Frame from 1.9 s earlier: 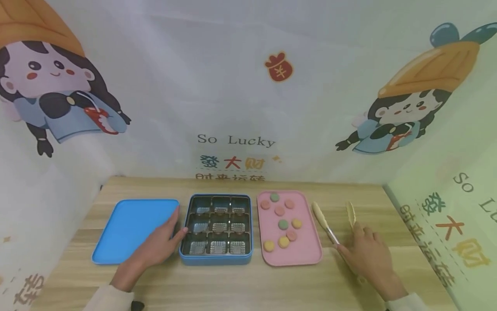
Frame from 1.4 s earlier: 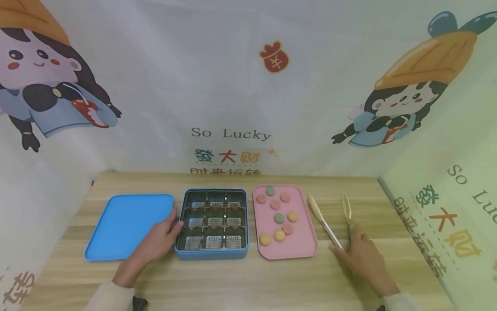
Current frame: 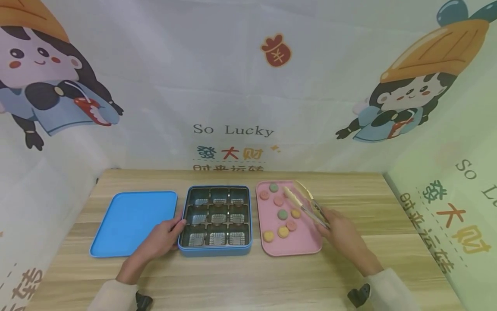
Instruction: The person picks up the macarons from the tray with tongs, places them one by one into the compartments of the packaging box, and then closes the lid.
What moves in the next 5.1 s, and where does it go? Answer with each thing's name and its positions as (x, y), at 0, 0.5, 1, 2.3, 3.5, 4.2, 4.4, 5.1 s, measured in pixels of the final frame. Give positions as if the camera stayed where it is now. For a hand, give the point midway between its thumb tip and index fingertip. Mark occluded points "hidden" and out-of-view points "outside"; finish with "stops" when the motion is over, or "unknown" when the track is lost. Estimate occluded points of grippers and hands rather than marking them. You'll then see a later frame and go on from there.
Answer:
metal tongs with cream tips: (312, 209) (296, 203) (294, 203) (245, 199) (225, 208) (252, 197) (267, 197) (288, 206)
green macaron: (273, 187) (273, 187) (274, 187) (221, 183) (200, 195) (200, 202) stops
right hand: (307, 210) (294, 206) (292, 210) (247, 203) (230, 211) (252, 201) (267, 204) (287, 215)

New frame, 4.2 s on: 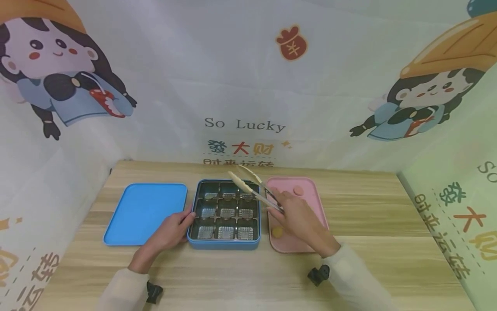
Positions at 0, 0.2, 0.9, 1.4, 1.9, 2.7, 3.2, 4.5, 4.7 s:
metal tongs with cream tips: (262, 193) (277, 194) (297, 203) (297, 204) (298, 200) (281, 198) (257, 204) (273, 204) (288, 208)
pink macaron: (274, 191) (274, 191) (274, 191) (275, 189) (274, 184) (255, 180) (232, 189) (230, 197) (230, 197)
right hand: (261, 197) (276, 201) (296, 212) (296, 211) (297, 210) (281, 201) (262, 210) (276, 209) (289, 214)

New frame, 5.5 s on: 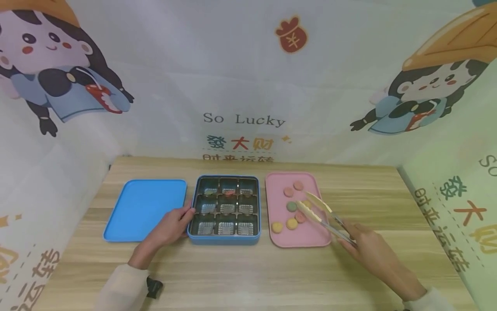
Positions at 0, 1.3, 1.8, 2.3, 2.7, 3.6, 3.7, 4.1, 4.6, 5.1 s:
metal tongs with cream tips: (328, 220) (327, 218) (305, 204) (277, 197) (272, 197) (281, 195) (285, 197) (305, 214) (322, 234) (324, 234)
yellow macaron: (306, 206) (303, 198) (282, 185) (253, 180) (248, 183) (247, 191) stops
right hand: (328, 226) (324, 221) (306, 209) (280, 202) (275, 200) (281, 201) (284, 204) (307, 219) (325, 236) (326, 236)

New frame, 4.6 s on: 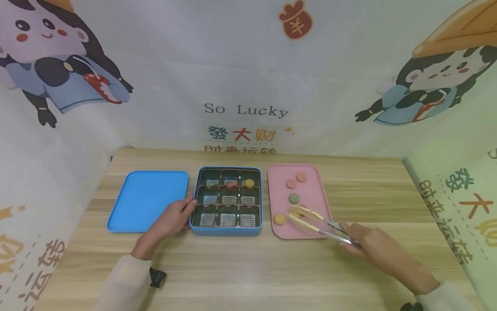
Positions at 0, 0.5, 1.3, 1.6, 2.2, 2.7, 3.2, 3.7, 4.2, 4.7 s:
metal tongs with cream tips: (325, 227) (326, 227) (321, 223) (318, 218) (300, 206) (272, 208) (270, 208) (268, 207) (287, 205) (317, 212)
yellow macaron: (294, 215) (294, 215) (293, 210) (291, 204) (273, 190) (247, 193) (243, 192) (247, 197) (250, 202) (250, 202)
right hand: (327, 229) (329, 229) (323, 225) (320, 221) (302, 212) (278, 211) (272, 211) (272, 213) (292, 211) (318, 219)

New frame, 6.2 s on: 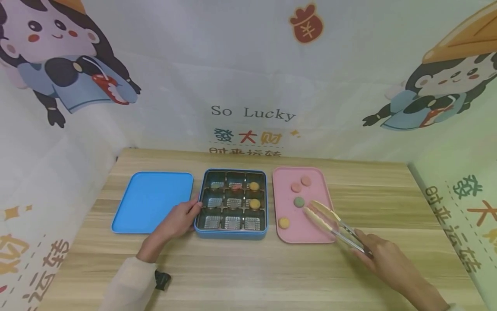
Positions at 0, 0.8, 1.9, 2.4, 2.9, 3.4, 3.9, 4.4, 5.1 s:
metal tongs with cream tips: (339, 227) (336, 224) (298, 214) (271, 212) (267, 211) (268, 211) (296, 206) (327, 217) (322, 219)
pink macaron: (311, 208) (308, 205) (268, 195) (241, 197) (237, 195) (232, 203) stops
right hand: (338, 236) (337, 233) (302, 221) (279, 217) (273, 215) (273, 215) (300, 213) (327, 224) (323, 226)

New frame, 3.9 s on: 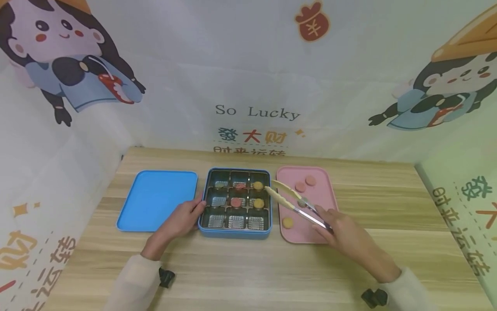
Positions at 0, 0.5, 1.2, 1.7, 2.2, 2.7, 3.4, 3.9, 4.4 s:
metal tongs with cream tips: (301, 206) (332, 217) (326, 219) (313, 215) (298, 207) (281, 203) (261, 205) (248, 206) (246, 208)
green macaron: (302, 202) (302, 202) (302, 200) (286, 193) (272, 186) (254, 183) (231, 188) (220, 192) (219, 195)
right hand: (304, 213) (331, 225) (328, 226) (313, 222) (301, 215) (285, 211) (268, 211) (257, 211) (254, 212)

